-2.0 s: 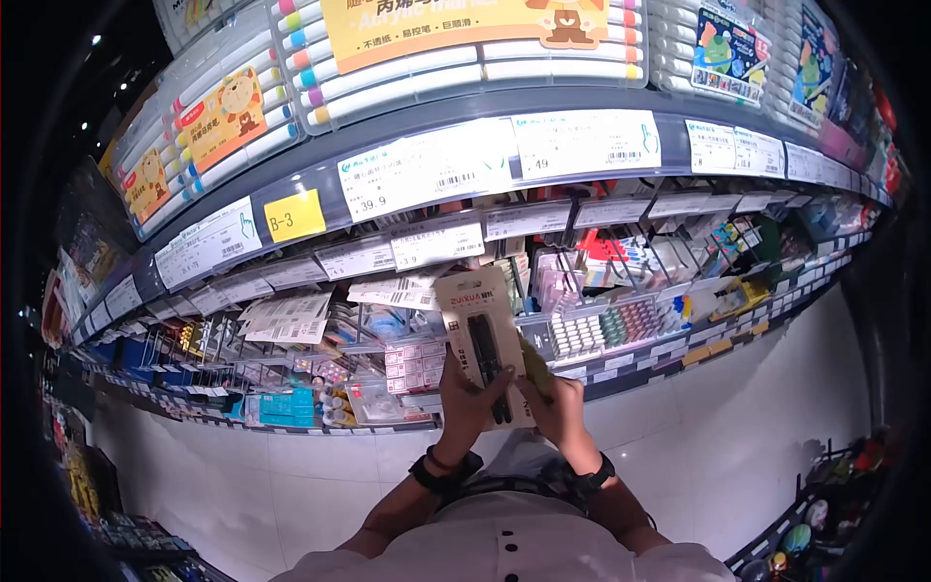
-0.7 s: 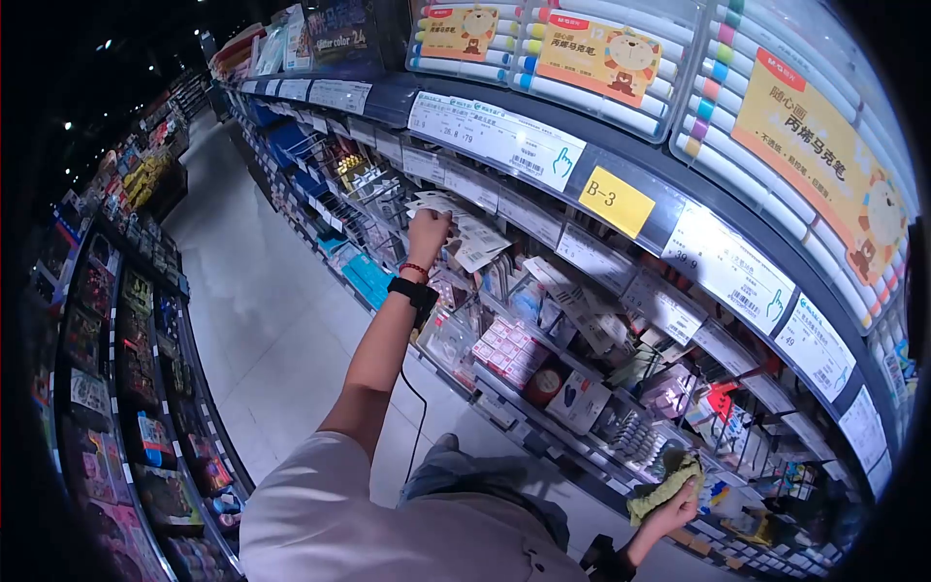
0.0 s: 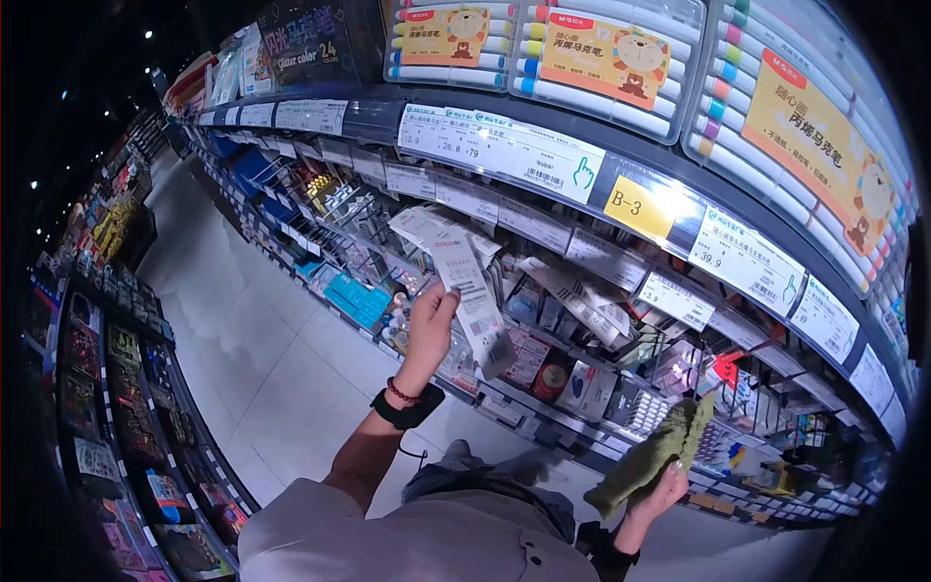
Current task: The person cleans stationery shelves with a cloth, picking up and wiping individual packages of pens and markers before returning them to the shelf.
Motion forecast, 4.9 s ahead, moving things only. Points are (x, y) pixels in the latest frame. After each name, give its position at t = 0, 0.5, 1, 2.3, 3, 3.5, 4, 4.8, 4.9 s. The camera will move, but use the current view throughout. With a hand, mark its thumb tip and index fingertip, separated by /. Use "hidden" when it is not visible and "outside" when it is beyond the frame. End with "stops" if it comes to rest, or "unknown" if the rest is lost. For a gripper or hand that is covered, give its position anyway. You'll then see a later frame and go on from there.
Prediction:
green cleaning cloth: (652, 454) (600, 386) (543, 386) (491, 380) (560, 413) (581, 419) (653, 437) (660, 439) (660, 431)
white card pack of black pens: (471, 297) (580, 374) (562, 409) (527, 409) (491, 450) (572, 396) (646, 420) (680, 388) (682, 382)
left hand: (455, 292)/(465, 291) (580, 431)/(588, 396) (584, 443)/(577, 444) (489, 372)/(526, 384) (515, 452)/(520, 442) (562, 416)/(579, 400) (620, 429)/(659, 408) (695, 320)/(700, 316) (698, 307)/(698, 291)
right hand: (675, 464)/(667, 445) (576, 401)/(612, 358) (628, 385)/(580, 371) (494, 384)/(505, 365) (589, 392)/(582, 403) (556, 438)/(570, 412) (640, 449)/(661, 443) (662, 431)/(664, 417) (666, 422)/(667, 413)

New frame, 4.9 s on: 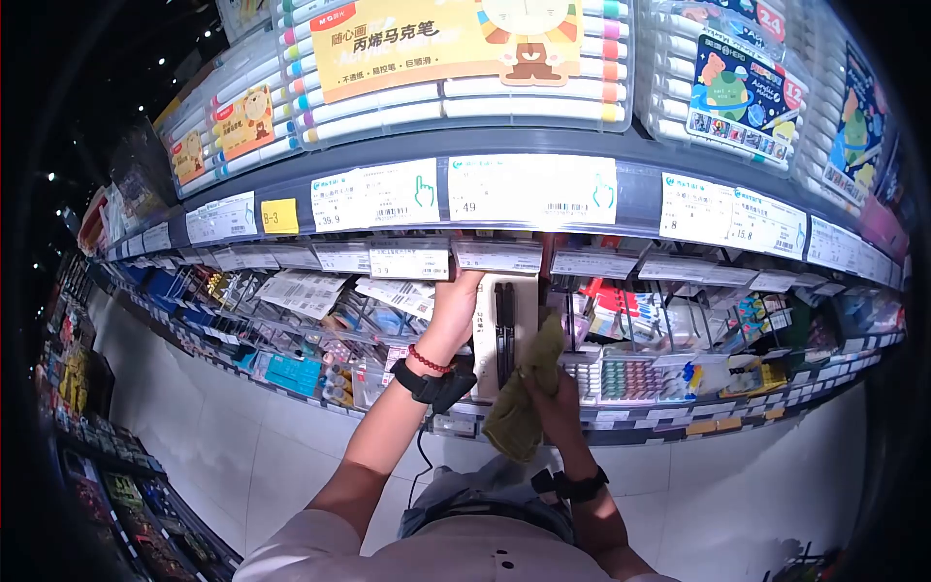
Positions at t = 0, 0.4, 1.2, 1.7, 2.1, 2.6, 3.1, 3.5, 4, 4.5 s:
green cleaning cloth: (525, 390) (525, 374) (544, 355) (543, 415) (518, 469) (512, 497) (512, 479) (455, 402) (454, 385) (467, 388)
white card pack of black pens: (505, 335) (505, 321) (523, 304) hidden hidden hidden hidden hidden hidden hidden
white card pack of black pens: (305, 292) (305, 292) (305, 292) (320, 297) (317, 301) (315, 297) (299, 293) (327, 363) (401, 395) (414, 380)
left hand: (479, 256)/(485, 241) (476, 249)/(471, 230) (311, 294)/(313, 289) (302, 279)/(315, 267) (305, 278)/(316, 264) (300, 269)/(310, 256) (277, 276)/(286, 262) (293, 352)/(303, 340) (354, 363)/(354, 340) (375, 344)/(426, 342)
right hand: (524, 380)/(529, 370) (528, 353)/(532, 345) (550, 344)/(555, 339) (556, 406)/(568, 398) (529, 471)/(546, 465) (523, 503)/(542, 500) (520, 478)/(535, 475) (435, 425)/(462, 415) (432, 405)/(446, 406) (444, 389)/(448, 401)

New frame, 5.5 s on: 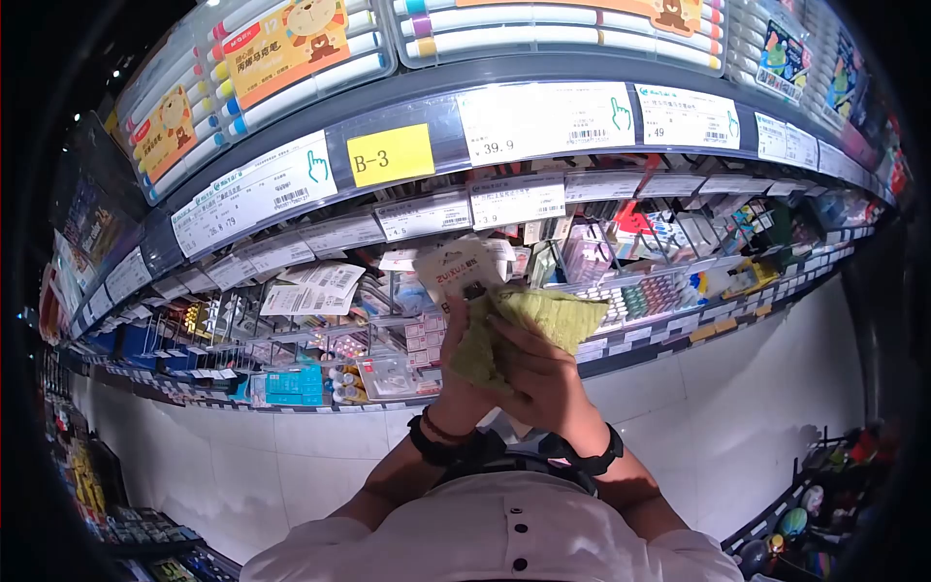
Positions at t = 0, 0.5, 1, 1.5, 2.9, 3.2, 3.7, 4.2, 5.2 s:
green cleaning cloth: (527, 327) (616, 320) (550, 309) (627, 292) (513, 345) (569, 335) (581, 377) (630, 337) (661, 340)
white card pack of black pens: (468, 298) (470, 325) (538, 383) (574, 367) (499, 294) (509, 280) (558, 282) (582, 251) hidden
left hand: (439, 302)/(492, 279) (413, 284)/(473, 267) (553, 354)/(561, 329) (574, 373)/(565, 323) (468, 284)/(518, 275) (519, 302)/(512, 259) (555, 285)/(552, 264) (563, 227)/(555, 213) (582, 190)/(576, 177)
right hand: (500, 385)/(498, 368) (656, 316)/(650, 300) (547, 326)/(574, 277) (645, 278)/(625, 303) (494, 386)/(486, 349) (566, 345)/(563, 325) (567, 328)/(560, 332) (618, 324)/(611, 323) (656, 319)/(645, 318)

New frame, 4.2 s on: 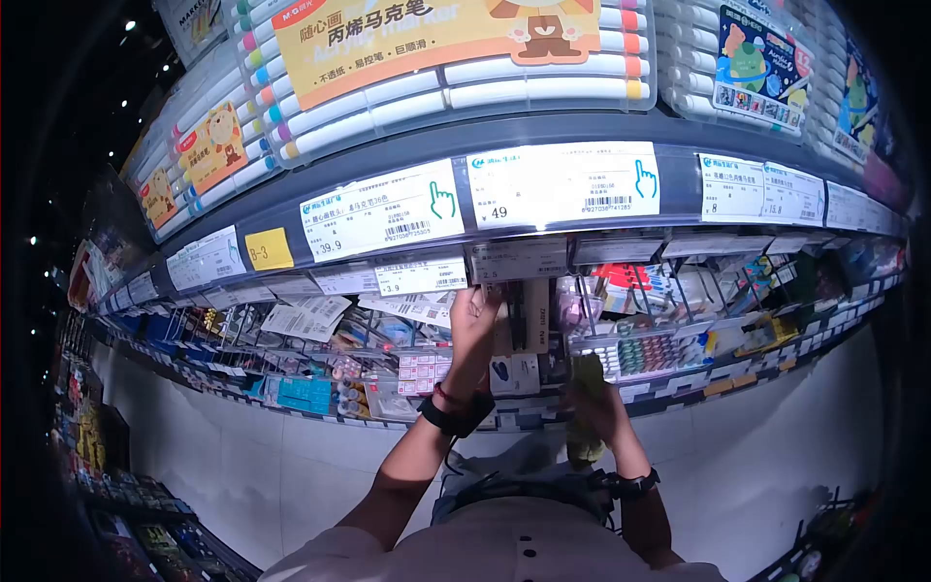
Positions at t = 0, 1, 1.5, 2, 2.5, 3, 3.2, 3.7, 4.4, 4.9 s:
green cleaning cloth: (586, 404) (619, 411) (600, 418) (505, 419) (490, 440) (516, 420) (476, 400) (381, 404) (540, 405) (445, 401)
white card pack of black pens: (307, 317) (307, 317) (307, 317) (325, 313) (332, 310) (293, 320) (312, 360) (446, 351) (462, 417) (438, 407)
left hand: (499, 290)/(498, 274) (543, 247)/(540, 232) (366, 318)/(378, 312) (303, 298)/(290, 298) (301, 296)/(294, 299) (261, 312)/(268, 316) (281, 351)/(289, 345) (410, 422)/(421, 378) (436, 450)/(445, 392) (444, 430)/(424, 379)
right hand: (573, 389)/(568, 386) (616, 389)/(607, 385) (624, 377)/(611, 375) (526, 376)/(520, 379) (509, 401)/(506, 402) (545, 394)/(547, 383) (511, 413)/(511, 372) (372, 411)/(386, 349) (571, 328)/(540, 345) (437, 360)/(429, 361)

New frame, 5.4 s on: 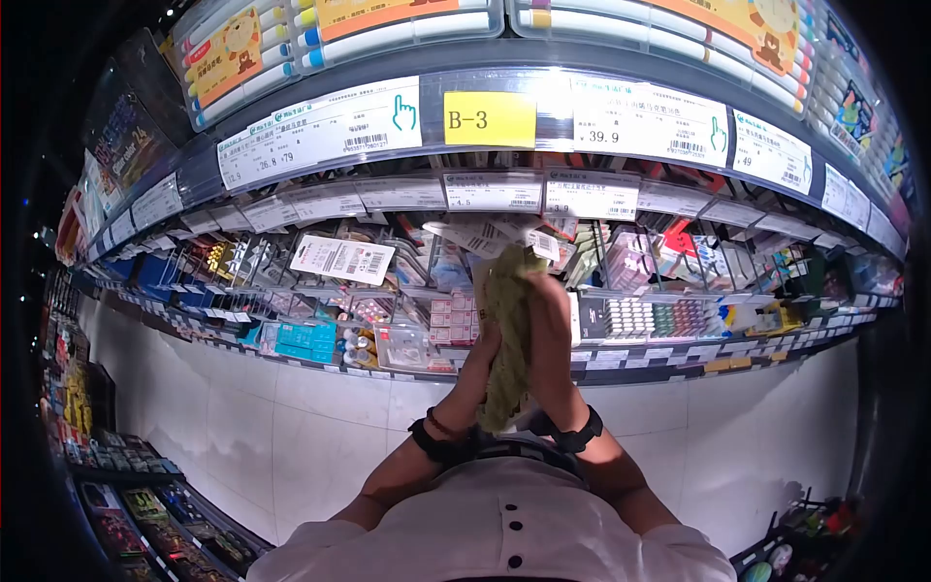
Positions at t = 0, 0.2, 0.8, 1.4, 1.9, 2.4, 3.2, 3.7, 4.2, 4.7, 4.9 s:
green cleaning cloth: (508, 332) (495, 336) (475, 361) (484, 373) (576, 380) (714, 331) (742, 359) (729, 353) (720, 355) (686, 338) (655, 331)
white card pack of black pens: (483, 298) (472, 300) (440, 313) (465, 303) (566, 336) (637, 358) (673, 269) (646, 268) hidden hidden hidden
left hand: (491, 324)/(512, 315) (475, 313)/(508, 305) (401, 286)/(460, 267) (417, 278)/(486, 267) (527, 319)/(576, 317) (577, 329)/(611, 323) (609, 204)/(651, 212) (592, 206)/(613, 206) (578, 246)/(587, 238) (340, 293)/(351, 288) (330, 276)/(337, 284)
right hand: (528, 313)/(541, 274) (499, 352)/(510, 300) (519, 394)/(509, 365) (495, 427)/(510, 419) (598, 389)/(613, 381) (733, 322)/(718, 311) (759, 348)/(753, 341) (744, 340)/(738, 334) (738, 341)/(730, 335) (695, 325)/(696, 312) (663, 319)/(664, 306)

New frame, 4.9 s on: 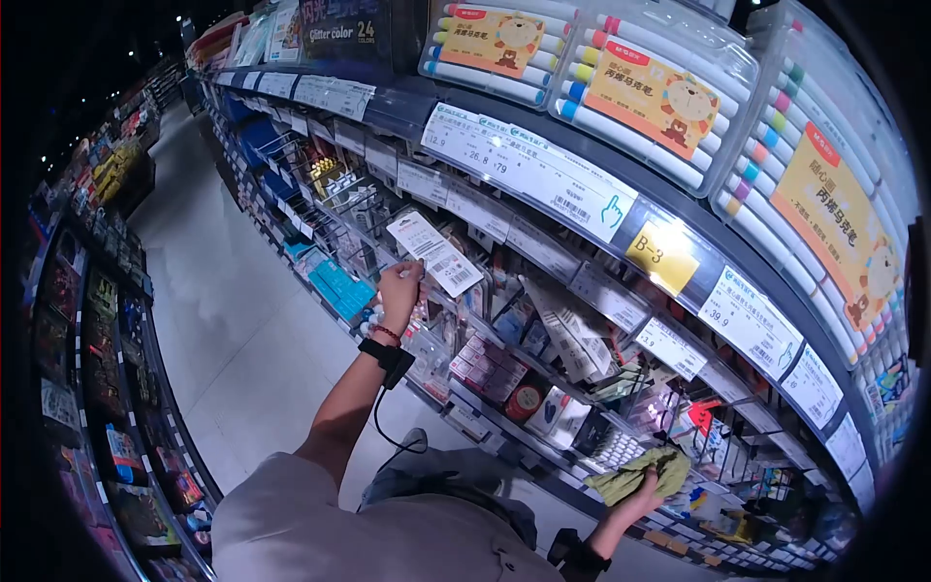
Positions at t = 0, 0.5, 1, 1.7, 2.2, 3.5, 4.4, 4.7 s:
green cleaning cloth: (640, 474) (548, 436) (451, 319) (483, 371) (503, 385) (638, 471) (513, 485) (613, 511)
white card pack of black pens: (435, 253) (429, 257) (452, 281) (424, 386) (439, 382) (540, 488) (537, 429) (600, 453)
left hand: (420, 261)/(420, 271) (430, 263)/(432, 271) (405, 326)/(425, 313) (407, 419)/(458, 383) (430, 400)/(474, 372) (567, 461)/(569, 476) (521, 426)/(565, 426) (566, 440)/(588, 425)
right hand: (654, 469)/(660, 460) (553, 427)/(570, 417) (412, 347)/(431, 327) (511, 346)/(494, 357) (538, 392)/(528, 371) (633, 494)/(631, 467) (514, 535)/(518, 523) (607, 504)/(613, 494)

